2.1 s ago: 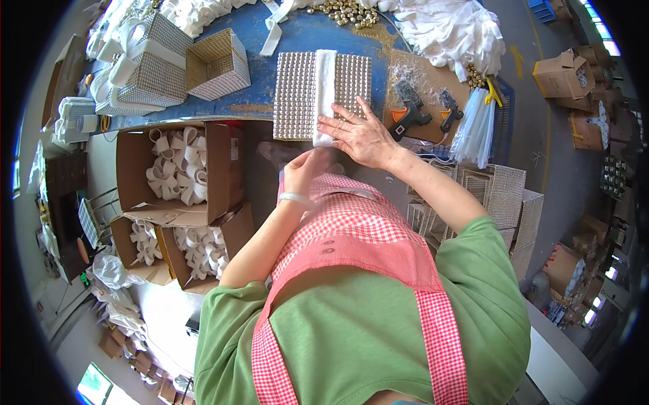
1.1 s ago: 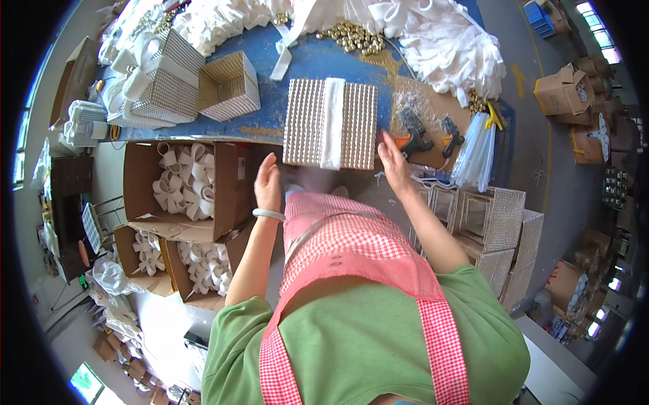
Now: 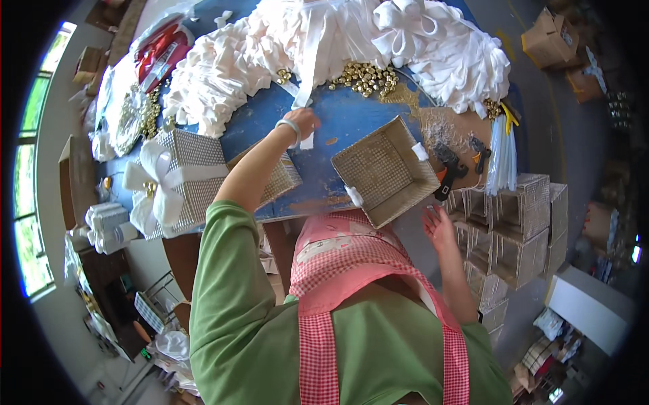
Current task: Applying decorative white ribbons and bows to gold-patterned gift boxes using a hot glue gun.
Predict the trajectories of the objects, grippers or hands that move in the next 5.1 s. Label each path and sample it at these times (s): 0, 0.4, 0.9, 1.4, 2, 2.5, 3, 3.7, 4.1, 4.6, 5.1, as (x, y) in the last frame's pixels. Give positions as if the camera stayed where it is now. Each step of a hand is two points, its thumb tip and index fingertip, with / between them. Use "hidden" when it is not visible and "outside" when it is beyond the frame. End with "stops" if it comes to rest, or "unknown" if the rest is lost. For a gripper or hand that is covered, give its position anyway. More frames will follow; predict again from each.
large gold-patterned gift box: (385, 172) (385, 172) (385, 172) (385, 172) (385, 172) (385, 172) (385, 172) (385, 172) (371, 164) stops
white ribbon strip: (307, 86) (307, 82) (312, 29) (612, 193) (534, 261) (457, 229) (416, 220) (400, 213) (394, 215) (387, 217) (378, 219)
small gray hot glue gun: (480, 152) (480, 152) (480, 152) (480, 152) (480, 152) (480, 152) (479, 150) (503, 174) (440, 198) (415, 186) (407, 197)
left hand: (317, 129)/(321, 126) (319, 143)/(321, 139) (310, 5)/(314, 0) unknown
right hand: (445, 206)/(437, 204) (433, 248)/(425, 244) (438, 230)/(431, 224) (506, 245)/(500, 237) (538, 255)/(535, 242) (460, 236)/(457, 237) (478, 162)/(485, 160) (508, 180)/(504, 178) (460, 204)/(453, 204) (438, 199)/(432, 205) (424, 215)/(430, 227)

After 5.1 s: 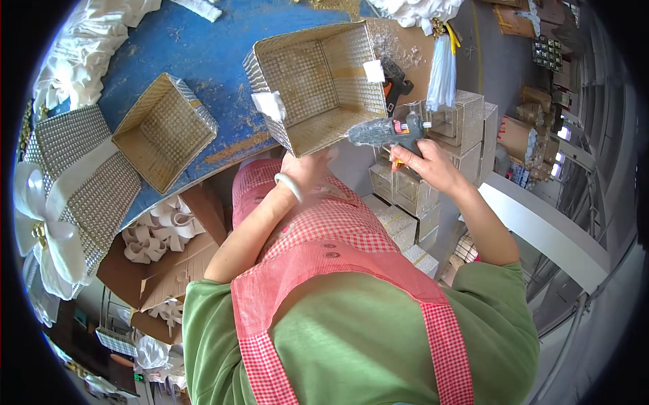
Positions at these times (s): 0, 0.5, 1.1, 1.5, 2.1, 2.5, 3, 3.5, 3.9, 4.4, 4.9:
white ribbon strip: (331, 155) (330, 156) hidden hidden hidden (330, 149) (320, 160) (363, 178) (358, 156) (338, 138) (338, 139)
small gray hot glue gun: (390, 133) (390, 126) (377, 118) (384, 114) (388, 128) (397, 134) (429, 77) (424, 69) stops
left hand: (336, 156)/(337, 146) (337, 159)/(338, 145) (339, 159)/(338, 147) (334, 164)/(336, 151) (329, 163)/(330, 151) (323, 156)/(325, 146) (319, 173)/(313, 177) (356, 177)/(353, 163) (350, 158)/(344, 146) (336, 141)/(333, 137) (334, 138)/(332, 135)
right hand: (402, 149)/(402, 160) (404, 145)/(411, 156) (393, 136)/(412, 148) (399, 134)/(421, 147) (403, 148)/(410, 144) (409, 156)/(406, 140) (438, 77)/(429, 78) (415, 119)/(407, 116) (368, 139)/(365, 133) (347, 117)/(349, 113) (349, 127)/(347, 120)

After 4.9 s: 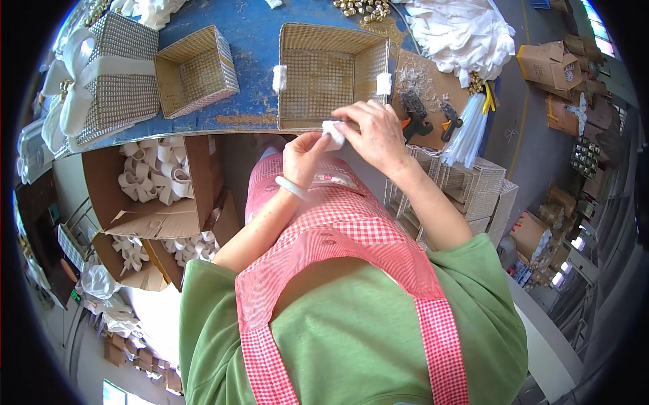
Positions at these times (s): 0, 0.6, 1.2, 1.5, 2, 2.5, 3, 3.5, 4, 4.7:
large gold-patterned gift box: (334, 78) (333, 81) (315, 73) (315, 73) (315, 73) (316, 70) (318, 80) (307, 72) (317, 76) (330, 77)
white ribbon strip: (333, 135) (330, 131) (308, 127) (307, 125) (307, 125) (314, 129) (307, 93) (295, 78) (311, 81) (324, 86)
left hand: (332, 137)/(333, 135) (327, 141)/(323, 136) (296, 141)/(295, 135) (303, 166)/(301, 169) (328, 135)/(331, 131) (325, 131)/(325, 122) (339, 49)/(328, 46) (336, 28)/(325, 26) (342, 27)/(333, 25) (352, 30)/(342, 28)
right hand: (346, 125)/(347, 119) (342, 132)/(344, 130) (424, 138)/(425, 139) (452, 155)/(445, 156) (429, 144)/(420, 147) (387, 136)/(378, 144) (392, 140)/(384, 147) (389, 154)/(381, 156) (325, 144)/(325, 132) (326, 142)/(328, 136)

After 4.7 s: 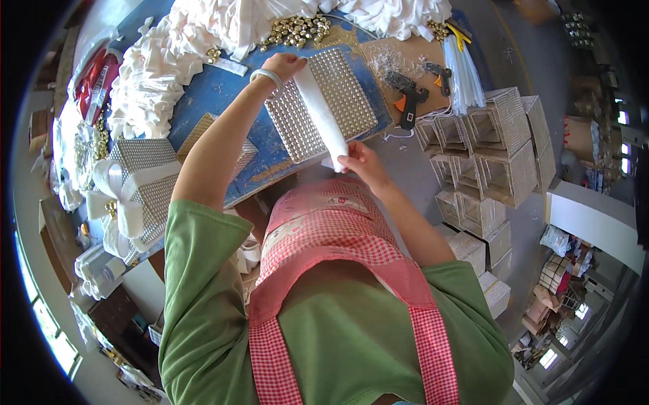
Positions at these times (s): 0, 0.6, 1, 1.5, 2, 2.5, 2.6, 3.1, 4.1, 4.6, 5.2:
white ribbon strip: (320, 113) (327, 117) (316, 118) (309, 122) (298, 144) (298, 130) (294, 119) (264, 41) (265, 30) (268, 27) (271, 27)
small gray hot glue gun: (438, 75) (438, 75) (438, 75) (438, 75) (434, 75) (458, 64) (466, 59) (381, 60) (337, 53) (330, 59) (323, 63)
left hand: (310, 60)/(304, 62) (313, 57)/(305, 61) (288, 60)/(284, 55) (339, 168)/(341, 165) (337, 190)/(335, 184) (330, 161)/(320, 150) (321, 141)/(313, 128) (278, 29)/(262, 36) (276, 17)/(263, 26) stops
right hand: (344, 155)/(344, 150) (348, 162)/(350, 162) (343, 165)/(343, 165) (358, 186)/(357, 176) (443, 87)/(447, 87) (455, 72)/(457, 72) (460, 69)/(461, 70) (405, 85)/(403, 57) (355, 65)/(363, 49) (345, 67)/(349, 50) (338, 70)/(341, 54)

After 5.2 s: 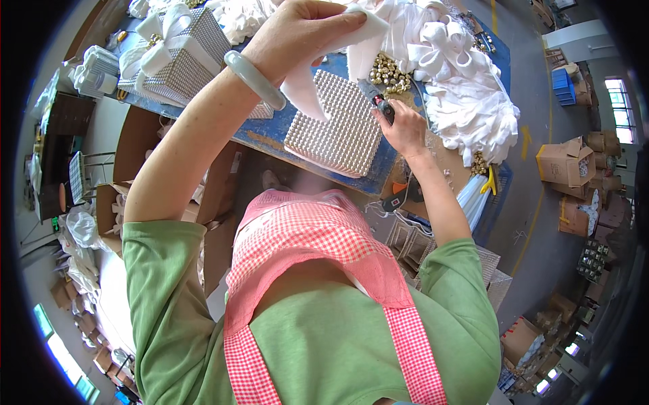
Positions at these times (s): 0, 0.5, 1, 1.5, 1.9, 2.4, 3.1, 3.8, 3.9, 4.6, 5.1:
white ribbon strip: (365, 32) (363, 37) (329, 137) (327, 158) (329, 153) (329, 148) (345, 122) (335, 126) (334, 126) (339, 127) (341, 131)
small gray hot glue gun: (376, 99) (374, 102) (419, 146) (402, 155) (392, 150) (390, 149) (388, 150) (386, 151) (387, 150) (386, 150) (403, 156)
left hand: (366, 22)/(360, 26) (363, 25)/(357, 29) (315, 161)/(319, 159) (308, 217)/(312, 222) (311, 215)/(315, 216) (310, 203)/(311, 204) (327, 164)/(324, 165) (349, 97)/(353, 76) (352, 96)/(355, 73) (322, 171)/(339, 151) (291, 140)/(293, 115)
right hand: (380, 112)/(394, 105) (379, 113)/(392, 111) (414, 154)/(412, 157) (391, 160)/(392, 160) (375, 157)/(385, 156) (376, 157)/(385, 158) (378, 158)/(386, 158) (373, 159)/(379, 161) (372, 158)/(378, 161) (376, 157)/(381, 159) (391, 162)/(392, 161)

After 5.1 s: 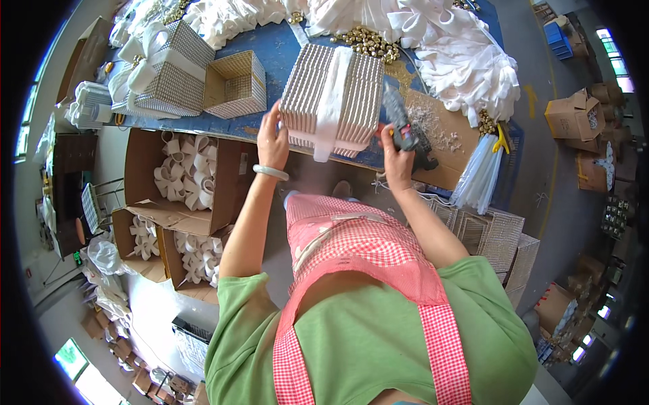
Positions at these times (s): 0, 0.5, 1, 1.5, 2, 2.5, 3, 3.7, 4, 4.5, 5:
white ribbon strip: (331, 104) (331, 104) (331, 104) (333, 108) (333, 116) (329, 61) (343, 45) (347, 48) stops
small gray hot glue gun: (399, 119) (405, 75) (431, 122) (410, 133) (408, 139) (400, 114) (382, 94) (380, 89) (376, 91) (371, 96) (382, 84)
left hand: (286, 127)/(283, 101) (323, 77)/(316, 57) (299, 127)/(298, 125) (321, 149)/(319, 151) (329, 167)/(330, 163) (327, 49)/(322, 49) (347, 30)/(339, 28) (353, 25)/(343, 33) stops
right hand: (390, 130)/(391, 130) (396, 82)/(398, 84) (423, 133)/(423, 128) (404, 147)/(400, 146) (407, 150)/(399, 158) (402, 128)/(396, 136) (382, 114)/(392, 109) (380, 103)/(394, 103) (376, 105)/(389, 104) (371, 106)/(386, 108) (381, 101)/(397, 97)

